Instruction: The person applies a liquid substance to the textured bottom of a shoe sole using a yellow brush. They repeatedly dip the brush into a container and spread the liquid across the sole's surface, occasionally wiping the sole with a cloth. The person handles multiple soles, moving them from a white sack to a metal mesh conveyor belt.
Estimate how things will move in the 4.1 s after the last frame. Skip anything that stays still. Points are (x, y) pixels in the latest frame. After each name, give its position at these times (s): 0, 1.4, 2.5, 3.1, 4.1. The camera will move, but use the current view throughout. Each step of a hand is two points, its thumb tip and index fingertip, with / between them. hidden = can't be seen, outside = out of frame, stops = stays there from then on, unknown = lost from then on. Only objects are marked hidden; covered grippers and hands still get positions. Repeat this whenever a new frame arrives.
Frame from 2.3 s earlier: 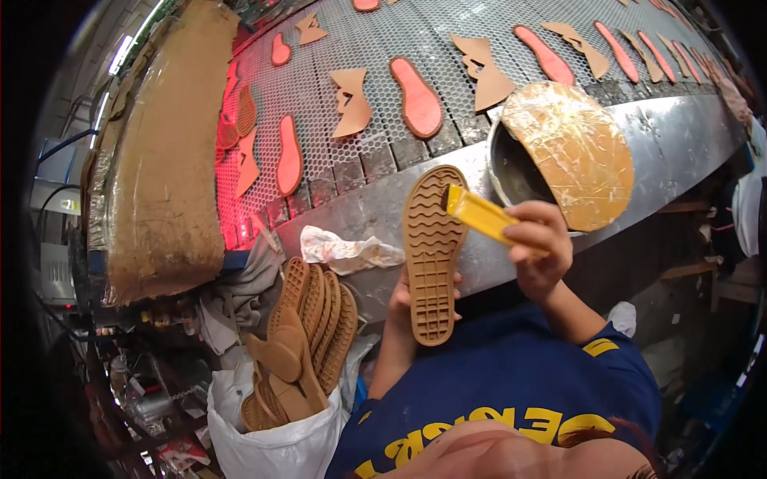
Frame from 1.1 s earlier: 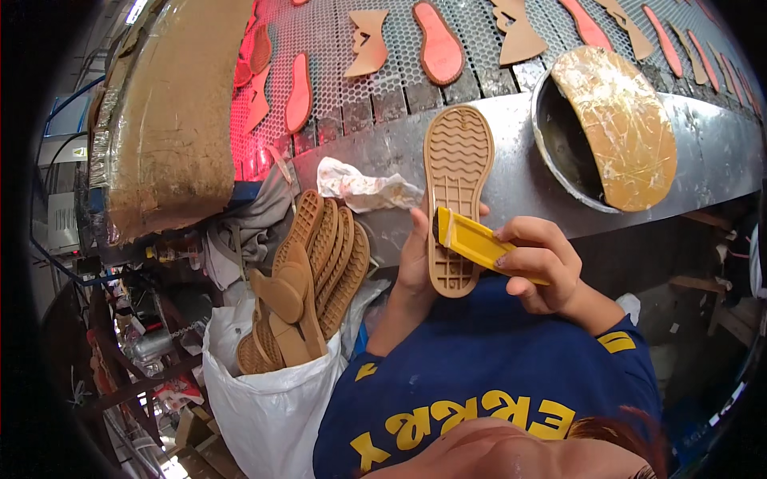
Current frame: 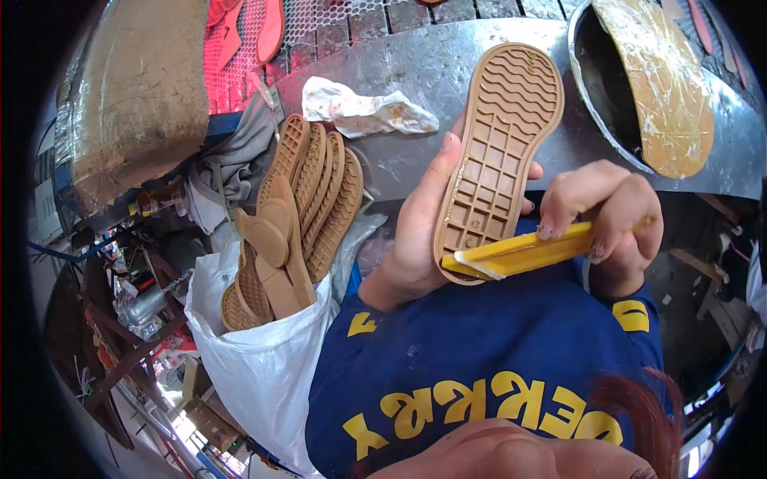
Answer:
yellow brush: (527, 251) (633, 94) (499, 222) (468, 258) (497, 110)
tan rubber shoe sole: (496, 162) (410, 151) (443, 157) (481, 154) (407, 136)
left hand: (441, 135)/(493, 115) (480, 204)/(354, 117) (376, 172)/(422, 98) (525, 197)/(474, 109) (303, 151)/(394, 72)
right hand: (629, 258)/(597, 250) (675, 122)/(657, 112) (502, 304)/(542, 248) (496, 361)/(521, 302) (550, 162)/(561, 163)

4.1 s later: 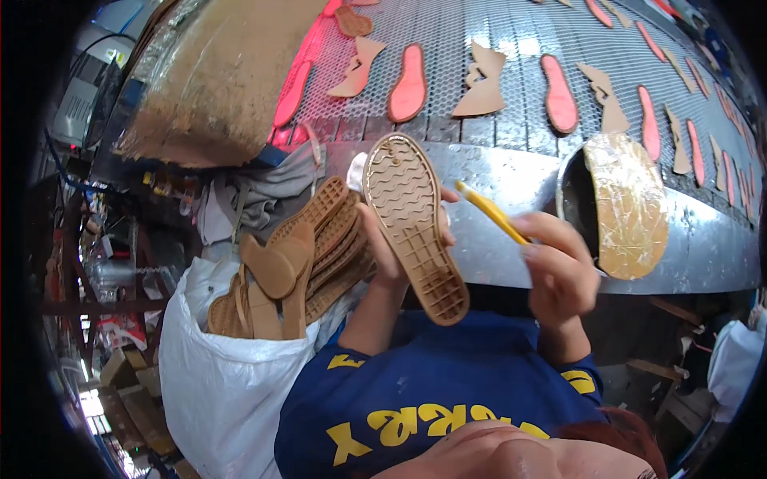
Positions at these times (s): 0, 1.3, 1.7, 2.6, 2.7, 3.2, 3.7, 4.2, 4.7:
yellow brush: (491, 213) (441, 284) (577, 243) (616, 222) (610, 217) (595, 218) (592, 228) (615, 220) (584, 213)
tan rubber shoe sole: (415, 228) (441, 241) (461, 188) (398, 16) stops
tan rubber shoe sole: (309, 214) (309, 214) (309, 214) (318, 214) (325, 203) (374, 214) (504, 211) (503, 202) (510, 218)
left hand: (350, 207)/(428, 174) (412, 180)/(472, 179) (399, 139)/(442, 121) (358, 205)/(317, 182) (356, 198)/(323, 174) (396, 219)/(384, 184) (490, 294)/(511, 253) (489, 253)/(475, 205) (489, 250)/(505, 221)
right hand: (518, 250)/(523, 247) (479, 295)/(469, 289) (607, 274)/(615, 265) (629, 243)/(633, 231) (622, 235)/(625, 225) (597, 231)/(597, 220) (602, 232)/(605, 224) (642, 236)/(636, 223) (591, 273)/(596, 241)

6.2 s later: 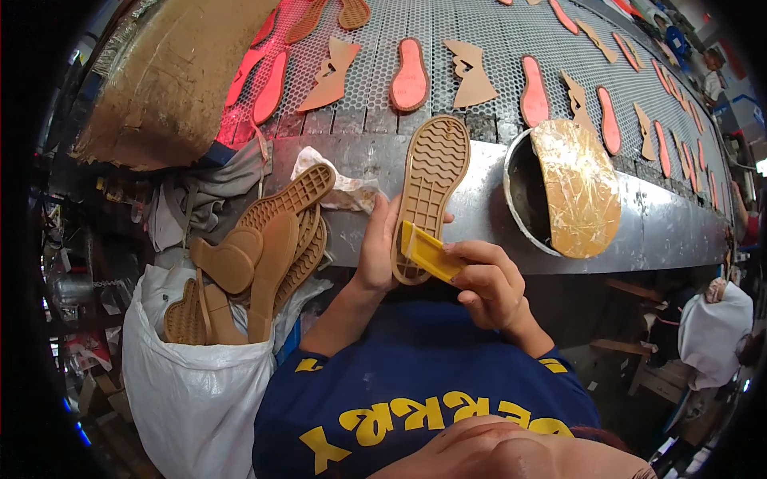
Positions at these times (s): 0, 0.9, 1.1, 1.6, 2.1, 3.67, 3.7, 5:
yellow brush: (436, 255) (465, 280) (464, 277) (469, 274) (557, 194) (491, 228) (494, 221) (452, 289)
tan rubber shoe sole: (428, 199) (451, 221) (454, 231) (456, 235) (376, 192) (434, 240) (435, 241) (456, 233)
left hand: (368, 193)/(433, 192) (395, 188)/(458, 199) (396, 195)/(462, 208) (407, 205)/(462, 219) (400, 223)/(386, 173) (470, 278)/(479, 207) (472, 280)/(478, 205) (487, 247)/(489, 193)
right hand: (452, 298)/(462, 274) (519, 282)/(507, 276) (521, 262)/(508, 257) (517, 238)/(505, 239) (569, 208)/(566, 197) (505, 283)/(512, 251) (508, 279)/(515, 247) (482, 380)/(484, 327)

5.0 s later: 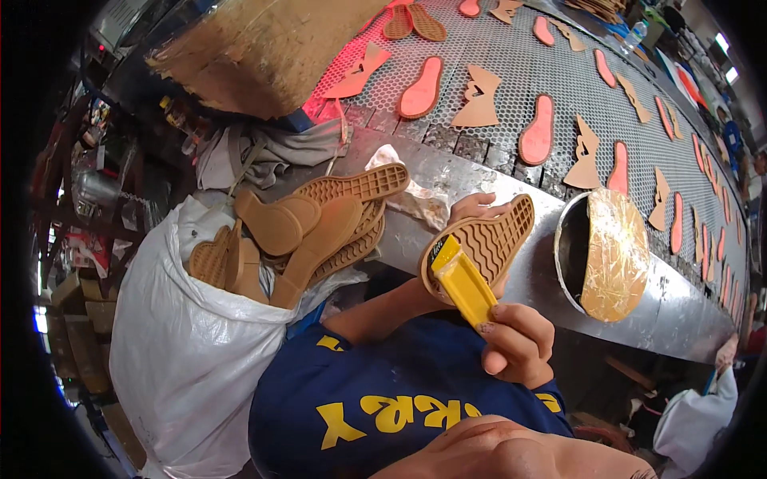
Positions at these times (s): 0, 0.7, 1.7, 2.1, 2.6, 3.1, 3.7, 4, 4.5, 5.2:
yellow brush: (467, 285) (499, 279) (550, 216) (539, 222) (587, 281) (600, 292) (623, 286) (628, 280) (613, 278) (615, 272)
tan rubber shoe sole: (482, 245) (478, 247) (466, 251) (473, 250) (467, 237) (510, 228) (462, 36) stops
tan rubber shoe sole: (348, 188) (348, 188) (348, 188) (348, 188) (348, 188) (348, 188) (348, 188) (372, 187) (543, 247) (534, 246)
left hand: (504, 270)/(518, 222) (499, 282)/(492, 198) (462, 196)/(512, 211) (470, 194)/(521, 206) (467, 185)/(514, 192) (511, 176)/(534, 177) (471, 207)/(458, 161) (419, 195)/(411, 156) (506, 282)/(537, 273) (500, 276)/(509, 235)
right hand: (470, 373)/(485, 326) (523, 344)/(536, 317) (566, 242)/(563, 229) (555, 249)/(555, 233) (615, 314)/(613, 295) (623, 316)/(622, 299) (641, 316)/(645, 298) (644, 310)/(648, 293) (620, 296)/(623, 287) (623, 283)/(624, 277)

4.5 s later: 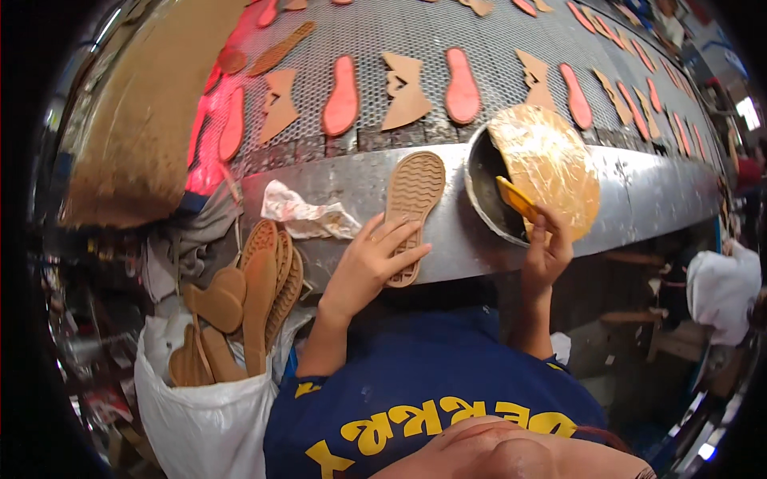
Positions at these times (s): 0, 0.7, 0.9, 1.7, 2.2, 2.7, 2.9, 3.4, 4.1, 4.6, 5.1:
yellow brush: (520, 201) (523, 193) (517, 195) (552, 186) (536, 175) (531, 193) (522, 210) (512, 247) (540, 247) (544, 245) (551, 234)
tan rubber shoe sole: (410, 216) (410, 217) (416, 212) (443, 218) (462, 223) (476, 218) (476, 214) (472, 201) (495, 204) (504, 217) (506, 222)
left hand: (400, 263)/(423, 242) (399, 258)/(382, 217) (419, 262)/(388, 215) (409, 242)/(442, 225) (434, 247)/(467, 230) (451, 241)/(484, 227) (447, 232)/(481, 218) (445, 211)/(482, 197) (463, 186)/(504, 185) (465, 190)/(513, 198) (478, 193)/(520, 199)
right hand: (539, 216)/(538, 204) (538, 200)/(536, 193) (540, 195)/(534, 189) (567, 243)/(563, 220) (541, 224)/(540, 204) (544, 242)/(540, 221) (545, 255)/(537, 236) (538, 287)/(526, 268) (593, 253)/(573, 248) (591, 217)/(578, 211) (590, 199)/(574, 196)

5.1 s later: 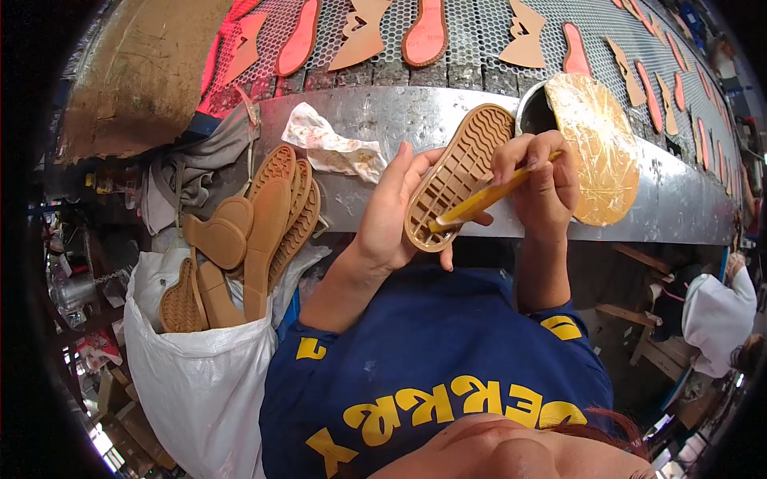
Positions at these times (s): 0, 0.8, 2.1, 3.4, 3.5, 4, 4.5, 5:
yellow brush: (484, 200) (481, 212) (554, 161) (491, 206) (515, 183) (495, 208) (477, 274) (475, 272)
tan rubber shoe sole: (457, 177) (463, 179) (367, 177) (422, 215) (427, 212) (435, 205) (475, 213) (475, 220)
left hand: (401, 138)/(466, 153) (407, 141)/(470, 157) (433, 197)/(372, 121) (477, 223)/(440, 148) (487, 229)/(451, 157) (483, 186)/(449, 136) (518, 214)/(504, 158) (495, 195)/(512, 178)
right hand: (546, 166)/(527, 158) (546, 173)/(525, 166) (569, 170)/(565, 163) (508, 266)/(522, 226) (519, 241)/(536, 206) (508, 294)/(528, 233) (512, 379)/(518, 311) (527, 371)/(522, 306)

